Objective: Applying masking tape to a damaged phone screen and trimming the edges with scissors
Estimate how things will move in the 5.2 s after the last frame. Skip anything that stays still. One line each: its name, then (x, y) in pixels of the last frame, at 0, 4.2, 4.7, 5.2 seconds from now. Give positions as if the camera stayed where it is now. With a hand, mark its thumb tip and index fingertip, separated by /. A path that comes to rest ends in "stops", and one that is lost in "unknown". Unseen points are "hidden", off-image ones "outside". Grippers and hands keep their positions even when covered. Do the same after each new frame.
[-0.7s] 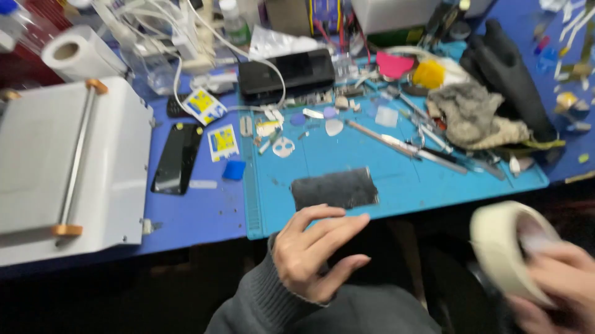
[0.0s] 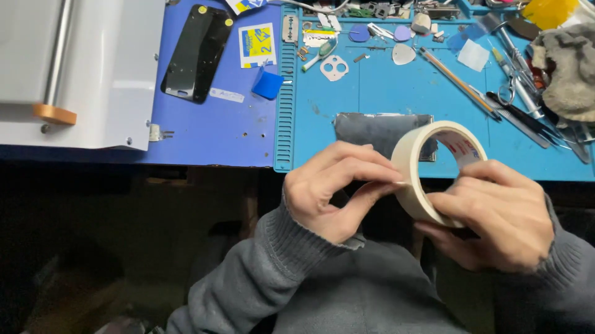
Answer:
masking tape roll: (439, 173) hidden (487, 135) (482, 132)
left hand: (401, 183)/(398, 180) (318, 98)/(319, 111) (304, 83)/(319, 108) (362, 129)/(352, 105)

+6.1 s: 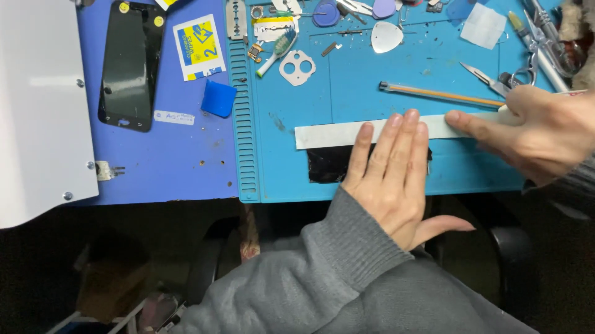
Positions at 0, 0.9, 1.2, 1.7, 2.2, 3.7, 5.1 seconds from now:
masking tape roll: (530, 107) hidden hidden hidden (564, 98) (517, 221) (490, 175)
left hand: (475, 228)/(423, 123) (418, 119)/(421, 131) (440, 130)/(434, 126) (441, 124)/(438, 130) (422, 120)/(440, 130) (453, 212)/(436, 227) (379, 174)/(374, 186)
right hand: (501, 140)/(459, 114) (489, 114)/(489, 108) (497, 116)/(488, 109) (476, 130)/(475, 94) (482, 116)/(502, 143) (466, 246)/(489, 151) (467, 212)/(438, 190)

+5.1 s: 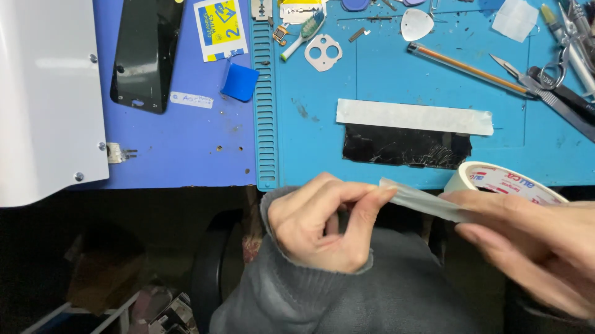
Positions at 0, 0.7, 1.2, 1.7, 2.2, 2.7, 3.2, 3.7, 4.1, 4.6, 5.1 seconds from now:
masking tape roll: (507, 190) (542, 180) (560, 174) (546, 174) (541, 176) (541, 175) (537, 177) (534, 172) hidden hidden hidden
left hand: (386, 181)/(380, 193) (336, 145)/(327, 178) (335, 139)/(329, 171) (333, 139)/(329, 171) (332, 138)/(328, 172) (335, 141)/(329, 171) (340, 138)/(329, 173) (343, 139)/(320, 182) (432, 245)/(400, 160) (499, 288)/(466, 174) (577, 302)/(532, 190)

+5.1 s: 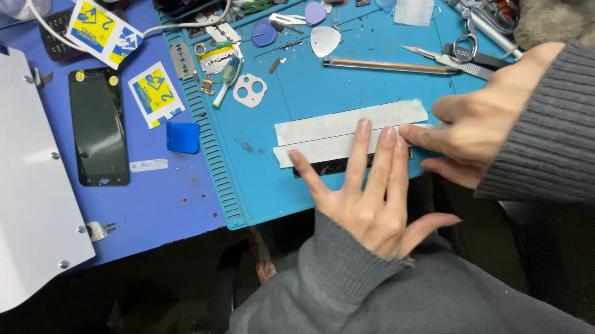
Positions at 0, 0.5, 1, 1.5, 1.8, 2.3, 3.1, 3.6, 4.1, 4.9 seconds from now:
masking tape roll: hidden hidden hidden hidden (525, 119) (517, 193) (442, 190) (420, 189) (497, 148) (488, 136)
left hand: (461, 220)/(398, 139) (379, 129)/(388, 147) (419, 123)/(412, 131) (426, 122)/(428, 120) (411, 123)/(416, 121) (386, 180)/(383, 158) (374, 211)/(356, 209) (375, 212)/(372, 220) (280, 181)/(278, 199) (281, 168)/(277, 189)
right hand: (429, 149)/(405, 121) (475, 113)/(502, 111) (529, 97)/(553, 100) (458, 124)/(477, 128) (466, 141)/(457, 146) (466, 221)/(465, 175) (389, 233)/(365, 192) (395, 224)/(374, 185) (502, 202)/(447, 167) (466, 175)/(421, 149)

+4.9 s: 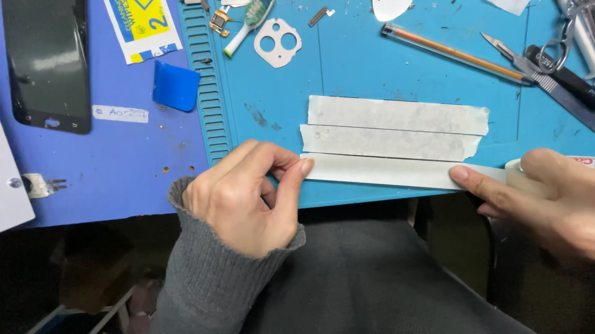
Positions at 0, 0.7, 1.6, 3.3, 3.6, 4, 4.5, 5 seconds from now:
masking tape roll: (544, 176) (534, 180) (524, 182) (514, 177) hidden hidden hidden hidden
left hand: (300, 157)/(290, 181) (302, 159)/(295, 179) (303, 160)/(297, 179) (265, 151)/(259, 127) (389, 277)/(362, 190) (475, 267)/(452, 194) (444, 246)/(415, 185) (442, 250)/(406, 185)
right hand: (498, 209)/(459, 167) (491, 206)/(456, 169) (490, 200)/(455, 160) (494, 180)/(459, 155) (490, 202)/(462, 182) (476, 233)/(505, 220) (486, 204)/(464, 166) (489, 207)/(468, 167)

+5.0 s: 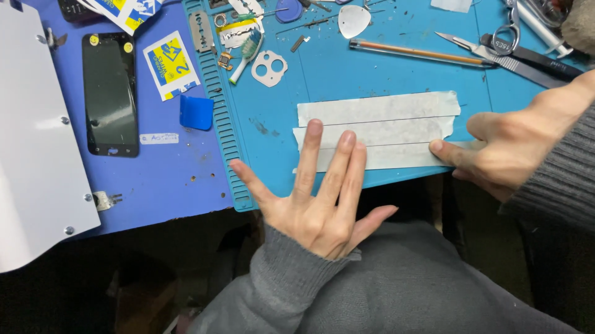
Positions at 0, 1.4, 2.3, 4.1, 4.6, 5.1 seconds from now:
cracked phone screen: (374, 132) (374, 132) (374, 132) (374, 132) (391, 118) (206, 158)
left hand: (408, 200)/(361, 141) (475, 243)/(437, 143) (438, 140)/(438, 146) (369, 147)/(362, 70) (408, 141)/(387, 62) (266, 168)/(251, 90)
right hand: (465, 170)/(439, 136) (442, 178)/(482, 141) (485, 146)/(477, 139) unknown

